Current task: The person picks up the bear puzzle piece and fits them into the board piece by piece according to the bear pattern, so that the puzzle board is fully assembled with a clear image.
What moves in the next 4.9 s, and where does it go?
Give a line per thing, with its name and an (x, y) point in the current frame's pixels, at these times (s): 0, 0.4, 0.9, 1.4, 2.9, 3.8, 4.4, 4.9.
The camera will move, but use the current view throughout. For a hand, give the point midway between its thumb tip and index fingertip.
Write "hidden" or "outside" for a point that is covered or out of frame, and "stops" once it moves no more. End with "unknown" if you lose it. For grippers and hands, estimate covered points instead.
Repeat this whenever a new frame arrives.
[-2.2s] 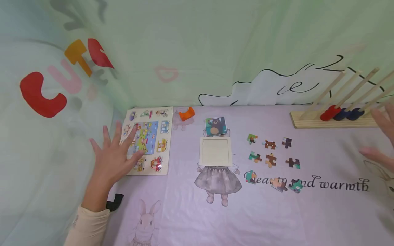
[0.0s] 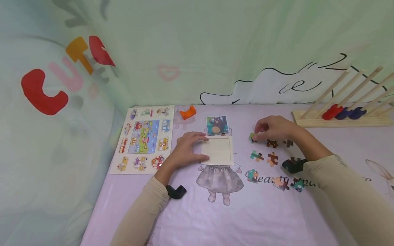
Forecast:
green corner puzzle piece: (253, 137) (253, 137) (254, 138) (251, 135) (217, 145) (212, 148) stops
right hand: (262, 136) (262, 138) (263, 138) (263, 134) (228, 142) (223, 145) stops

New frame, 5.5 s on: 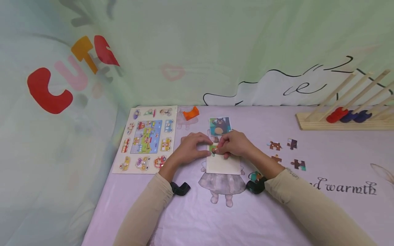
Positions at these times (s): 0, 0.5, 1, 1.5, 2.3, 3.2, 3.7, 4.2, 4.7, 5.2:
right hand: (227, 150) (227, 151) (227, 151) (227, 151) (234, 147) (270, 136) (284, 141) (285, 144) stops

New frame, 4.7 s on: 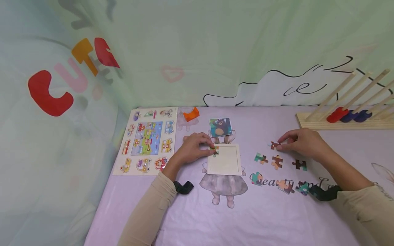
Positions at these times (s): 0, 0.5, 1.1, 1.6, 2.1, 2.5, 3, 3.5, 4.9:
brown bear-face puzzle piece: (275, 146) (275, 146) (275, 145) (275, 146) (274, 145) (266, 147) (255, 150) (245, 152) (225, 150)
right hand: (286, 145) (286, 146) (287, 146) (288, 147) (288, 145) (278, 147) (268, 151) (256, 150) (238, 147)

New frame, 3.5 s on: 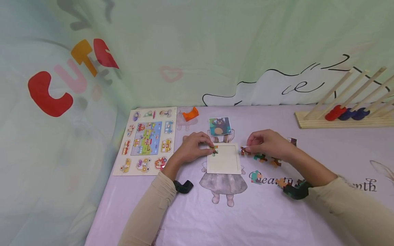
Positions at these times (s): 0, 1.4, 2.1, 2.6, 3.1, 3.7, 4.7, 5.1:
brown bear-face puzzle piece: (244, 151) (224, 149) stops
right hand: (255, 149) (237, 146) (234, 147) (234, 147) (235, 147) (238, 149) stops

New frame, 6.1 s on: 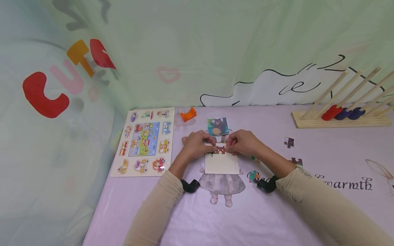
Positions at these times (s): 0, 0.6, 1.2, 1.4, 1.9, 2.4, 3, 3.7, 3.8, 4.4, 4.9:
right hand: (236, 149) (236, 149) (236, 149) (236, 149) (248, 146) (269, 138) (290, 138) (296, 141) stops

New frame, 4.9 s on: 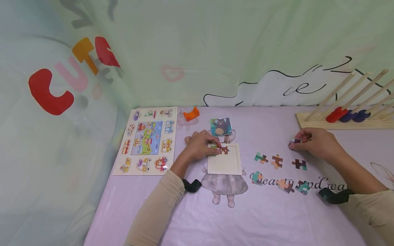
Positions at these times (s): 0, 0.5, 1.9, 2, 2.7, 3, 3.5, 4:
dark purple corner puzzle piece: (295, 142) (286, 142) (240, 149) (238, 149) (232, 149) stops
right hand: (302, 144) (294, 143) (250, 147) (249, 147) (244, 148) stops

